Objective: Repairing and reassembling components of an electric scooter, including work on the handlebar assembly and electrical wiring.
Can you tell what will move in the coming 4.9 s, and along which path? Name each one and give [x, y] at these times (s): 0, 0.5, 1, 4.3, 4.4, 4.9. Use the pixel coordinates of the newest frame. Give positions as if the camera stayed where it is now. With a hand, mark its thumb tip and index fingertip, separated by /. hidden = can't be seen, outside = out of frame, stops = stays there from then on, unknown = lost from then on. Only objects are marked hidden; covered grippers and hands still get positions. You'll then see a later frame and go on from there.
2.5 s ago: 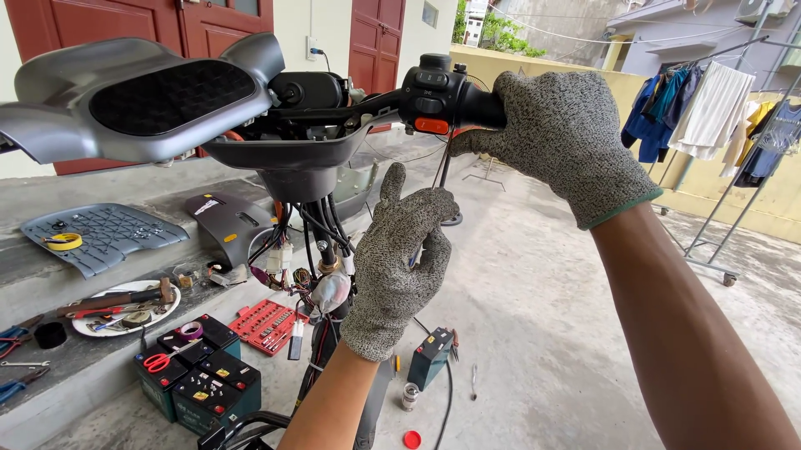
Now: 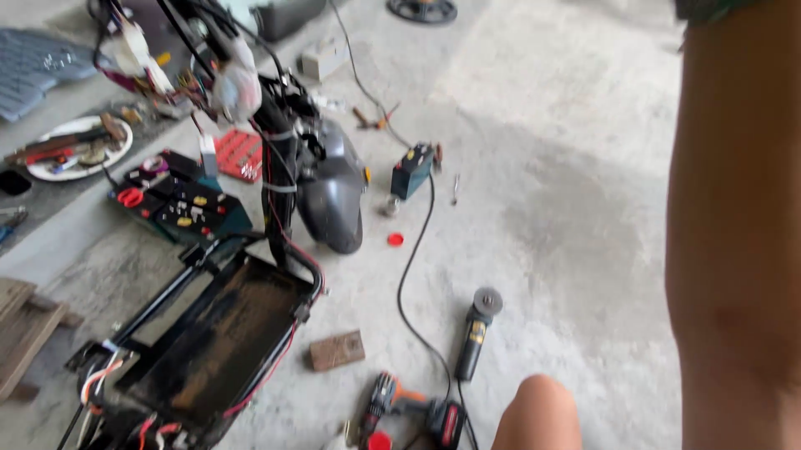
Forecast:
small yellow-handled screwdriver: [347, 431] outside stops
left hand: [372, 410]/[369, 406] outside outside unknown

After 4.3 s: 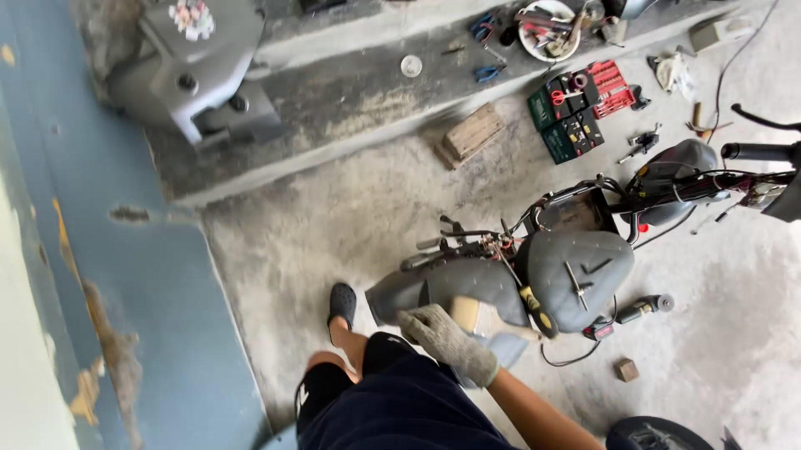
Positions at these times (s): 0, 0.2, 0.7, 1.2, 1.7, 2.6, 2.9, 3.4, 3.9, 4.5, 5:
black handlebar end cap with bolt: hidden hidden hidden hidden hidden outside outside [415, 39] [406, 230] [533, 397] outside
right hand: [404, 308]/[416, 331] [439, 246]/[437, 269] [467, 108]/[449, 122] outside outside/[397, 8] outside outside [414, 46]/[427, 55] [403, 229]/[413, 248] [517, 389]/[534, 408] outside

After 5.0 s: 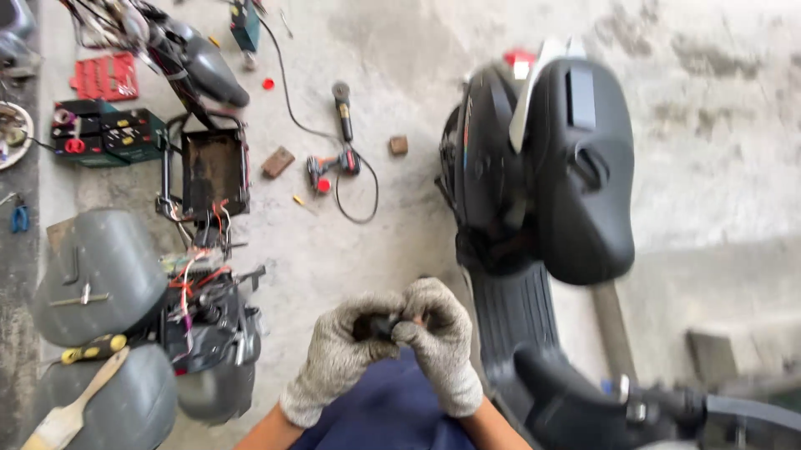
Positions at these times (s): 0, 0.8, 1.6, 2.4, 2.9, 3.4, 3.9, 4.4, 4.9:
black handlebar end cap with bolt: [379, 326] [376, 6] outside outside outside outside outside stops
left hand: [397, 349]/[395, 305] [384, 16]/[371, 7] outside outside/[151, 1] outside outside outside outside outside
right hand: [392, 330]/[411, 319] outside outside outside outside outside outside outside outside

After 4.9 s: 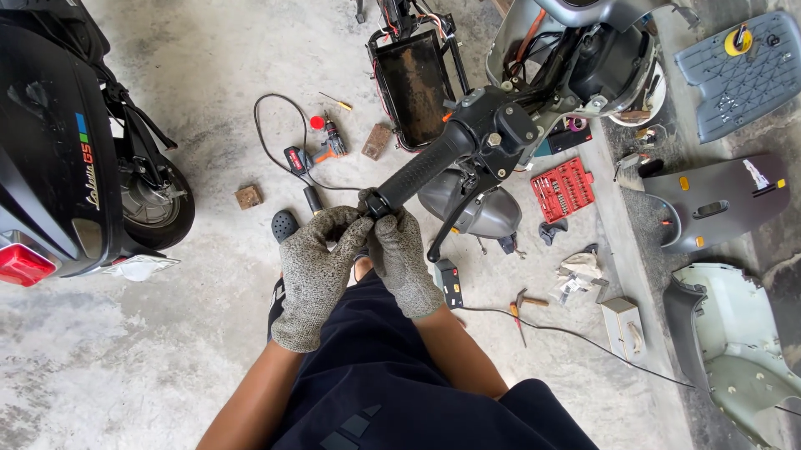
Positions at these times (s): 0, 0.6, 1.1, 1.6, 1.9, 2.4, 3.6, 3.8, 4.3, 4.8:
black handlebar end cap with bolt: [376, 206] [372, 207] [375, 211] [369, 212] [369, 215] [361, 228] [357, 231] [360, 231] [365, 231] [367, 233]
left hand: [367, 225]/[359, 216] [351, 221]/[365, 231] [366, 226]/[366, 224] [353, 224]/[362, 222] [354, 225]/[362, 219] [347, 236]/[352, 227] [352, 233]/[362, 227] [355, 234]/[363, 227] [360, 233]/[370, 226] [360, 235]/[371, 226]
right hand: [385, 221]/[367, 199] [381, 223]/[360, 198] [381, 225]/[368, 198] [364, 228]/[365, 198] [366, 231]/[371, 198] [368, 235]/[372, 218] [364, 238]/[369, 220] [366, 241]/[370, 223] [371, 242]/[372, 227] [378, 238]/[377, 223]

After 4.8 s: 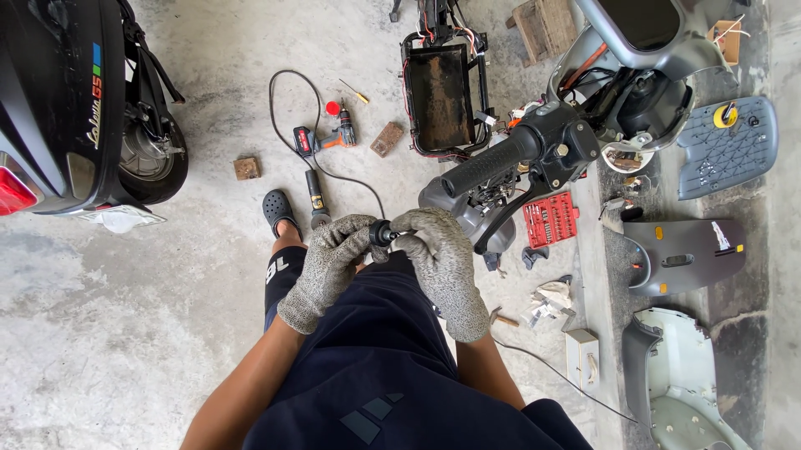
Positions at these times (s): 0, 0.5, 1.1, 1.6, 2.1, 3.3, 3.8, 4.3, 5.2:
black handlebar end cap with bolt: [382, 233] [396, 209] [446, 177] [459, 181] [449, 188] [437, 198] [434, 197] [438, 203] [442, 208]
left hand: [371, 235]/[382, 228] [382, 213]/[398, 212] [426, 186]/[435, 193] [441, 196]/[437, 187] [436, 208]/[432, 197] [428, 204]/[428, 205] [425, 208]/[427, 211] [431, 214]/[431, 210] [438, 227]/[435, 208]
right hand: [396, 238]/[398, 223] [425, 224]/[412, 216] [455, 205]/[442, 203] [480, 212]/[457, 180] [459, 202]/[439, 179] [445, 213]/[420, 192] [439, 215]/[418, 193] [450, 217]/[423, 190] [451, 222]/[423, 197]

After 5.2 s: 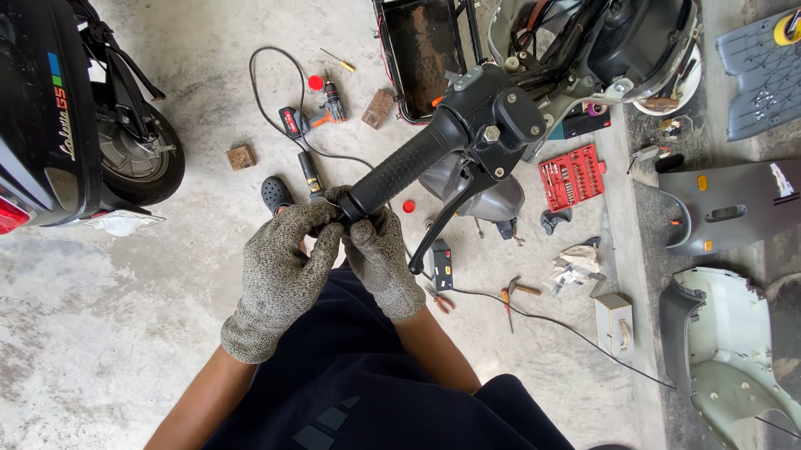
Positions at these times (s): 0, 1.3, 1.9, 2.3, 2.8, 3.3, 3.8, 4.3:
black handlebar end cap with bolt: [349, 210] [352, 209] [359, 205] [366, 202] [369, 197] [374, 189] stops
left hand: [337, 235]/[331, 214] [341, 229]/[330, 210] [347, 227]/[338, 217] [351, 226]/[353, 230] [348, 211]/[360, 212] [351, 208]/[359, 209] [360, 206]/[368, 208] [362, 201]/[369, 209]
right hand: [360, 225]/[341, 194] [360, 226]/[340, 196] [368, 224]/[349, 194] [374, 220]/[350, 190] [380, 215]/[355, 190] [386, 210]/[359, 187] [385, 201]/[364, 177] [392, 202]/[368, 175]

